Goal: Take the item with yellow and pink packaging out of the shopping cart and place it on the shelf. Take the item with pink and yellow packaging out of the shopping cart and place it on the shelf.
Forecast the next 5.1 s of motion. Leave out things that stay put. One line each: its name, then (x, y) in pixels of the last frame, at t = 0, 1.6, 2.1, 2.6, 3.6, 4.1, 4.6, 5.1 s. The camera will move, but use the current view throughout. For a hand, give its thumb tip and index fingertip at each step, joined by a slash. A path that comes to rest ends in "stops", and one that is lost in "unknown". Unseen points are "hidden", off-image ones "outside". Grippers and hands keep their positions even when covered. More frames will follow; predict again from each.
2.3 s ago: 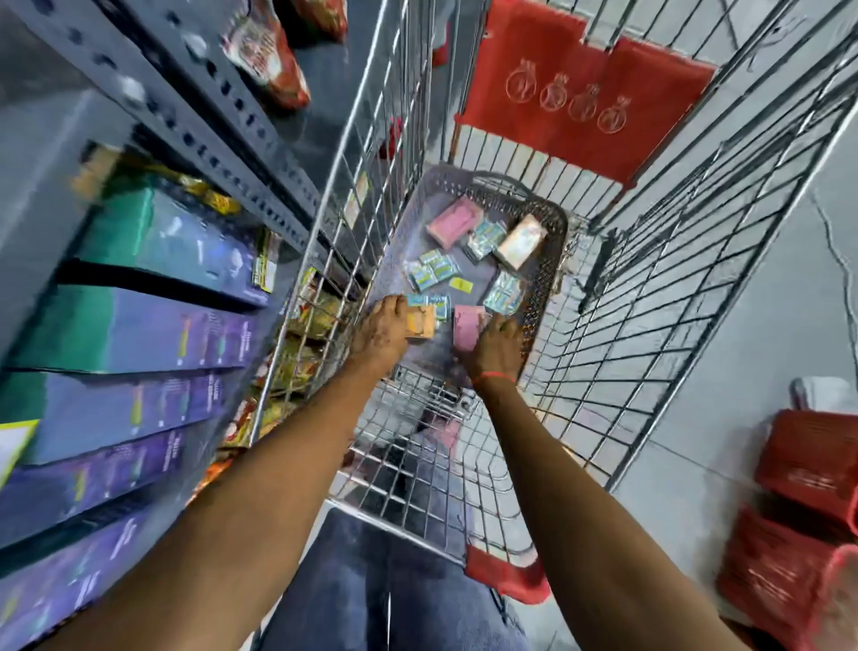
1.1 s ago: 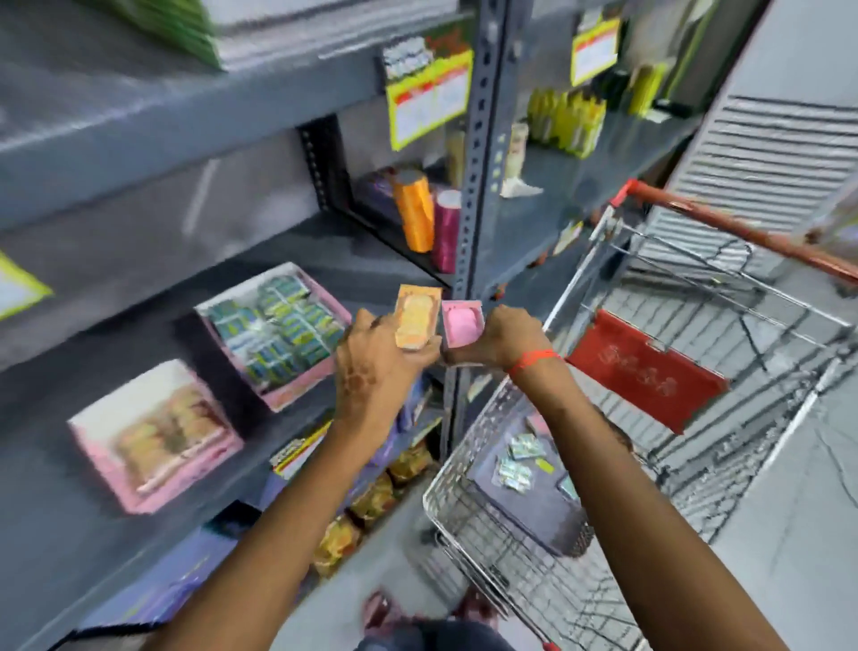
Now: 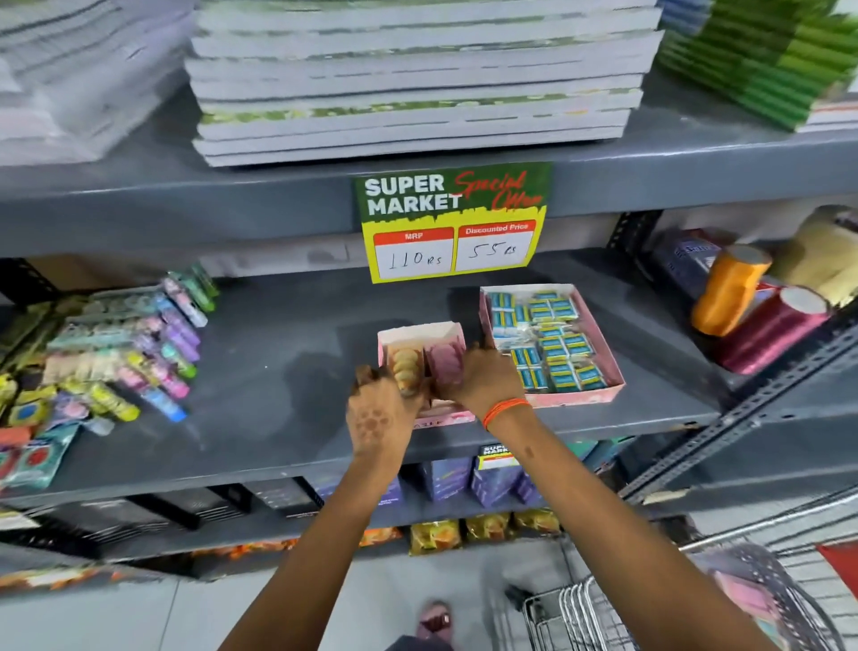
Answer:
pink box: (445, 362) hidden hidden hidden hidden hidden (458, 378) hidden
pink box: (744, 593) (744, 593) (744, 593) (748, 596) (776, 602) (817, 532) (613, 371) (409, 359)
yellow box: outside outside outside outside outside outside (677, 400) (453, 357)
left hand: (425, 384)/(388, 385) (787, 545)/(790, 549) (736, 595)/(739, 584) (719, 598)/(721, 578) (770, 626)/(750, 581) (805, 595)/(763, 530) (609, 428)/(558, 383) (430, 403)/(388, 382)
right hand: (437, 382)/(467, 355) (787, 555)/(818, 565) unknown

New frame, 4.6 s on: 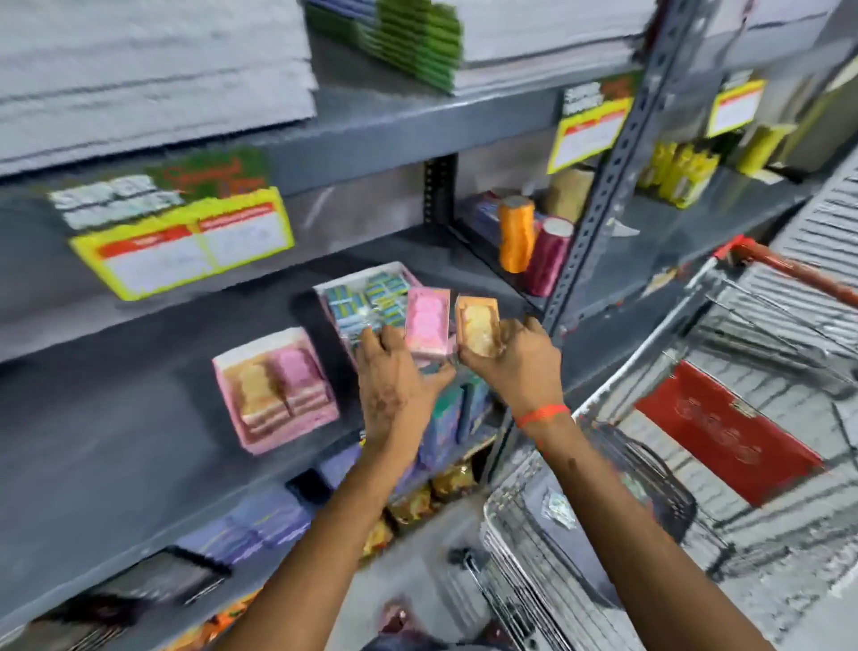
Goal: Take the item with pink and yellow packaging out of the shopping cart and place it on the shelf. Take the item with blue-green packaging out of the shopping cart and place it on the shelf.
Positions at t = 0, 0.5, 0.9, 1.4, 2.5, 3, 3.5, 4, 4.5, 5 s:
pink box: (428, 321) (252, 375) (245, 377) stops
yellow box: (477, 326) (293, 357) (285, 356) (295, 359) stops
blue-green pack: (559, 510) (559, 510) (559, 510) (559, 510) (559, 510) (570, 514) (576, 498) (597, 415) (429, 327) (386, 345)
blue-green pack: (629, 494) (629, 494) (629, 494) (629, 494) (638, 514) (623, 529) (617, 532) (624, 446) (481, 321) (408, 319)
left hand: (441, 369)/(391, 347) (285, 410)/(232, 407) (271, 405)/(229, 410) (319, 350)/(300, 346) (577, 484)/(581, 484) (551, 541)/(562, 507) (578, 517)/(568, 475) (604, 437)/(573, 395) (452, 341)/(413, 305) (385, 330)/(354, 313)
right hand: (446, 355)/(488, 350) (284, 382)/(311, 357) (272, 381)/(309, 354) (334, 336)/(354, 327) (642, 511)/(654, 522) (622, 538)/(642, 535) (600, 540)/(636, 532) (609, 466)/(640, 442) (483, 350)/(489, 305) (430, 331)/(406, 296)

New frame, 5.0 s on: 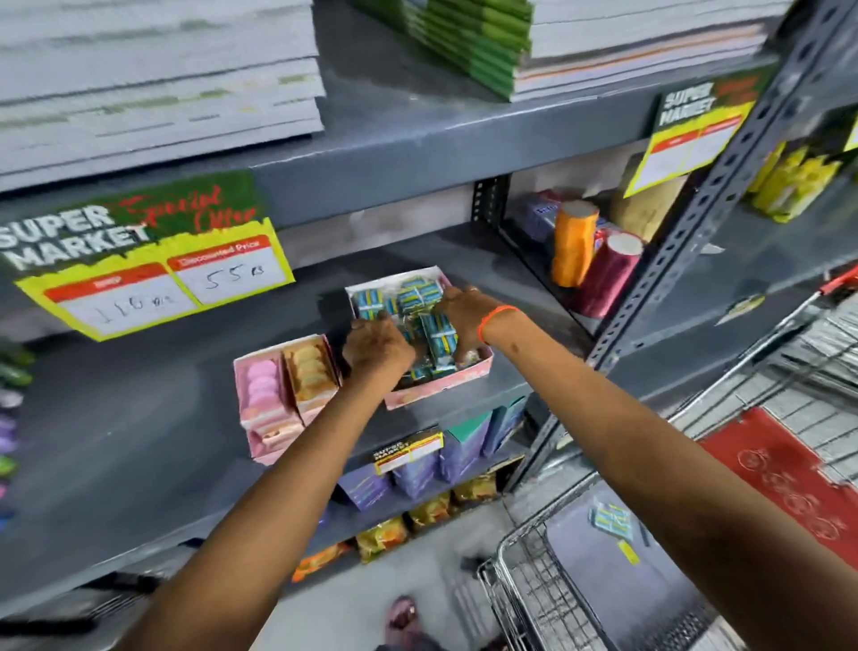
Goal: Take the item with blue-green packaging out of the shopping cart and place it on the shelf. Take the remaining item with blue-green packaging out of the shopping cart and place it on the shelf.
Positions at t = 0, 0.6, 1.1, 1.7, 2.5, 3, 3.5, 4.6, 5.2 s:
blue-green pack: (611, 519) (611, 519) (611, 519) (611, 519) (624, 526) (612, 530) (659, 495) (420, 270) (424, 281)
blue-green pack: (646, 534) (646, 534) (646, 534) (646, 534) (657, 542) (642, 549) (678, 515) (420, 315) (419, 319)
left hand: (414, 346)/(383, 323) (412, 364)/(380, 337) (414, 366)/(378, 341) (595, 383)/(594, 378) (627, 540)/(627, 504) (600, 545)/(605, 516) (661, 511)/(659, 460) (405, 278)/(397, 262) (415, 292)/(416, 269)
right hand: (462, 351)/(441, 309) (447, 367)/(428, 320) (441, 371)/(425, 323) (608, 420)/(615, 394) (670, 542)/(677, 558) (649, 534)/(685, 546) (681, 525)/(709, 515) (454, 317)/(423, 285) (444, 323)/(426, 310)

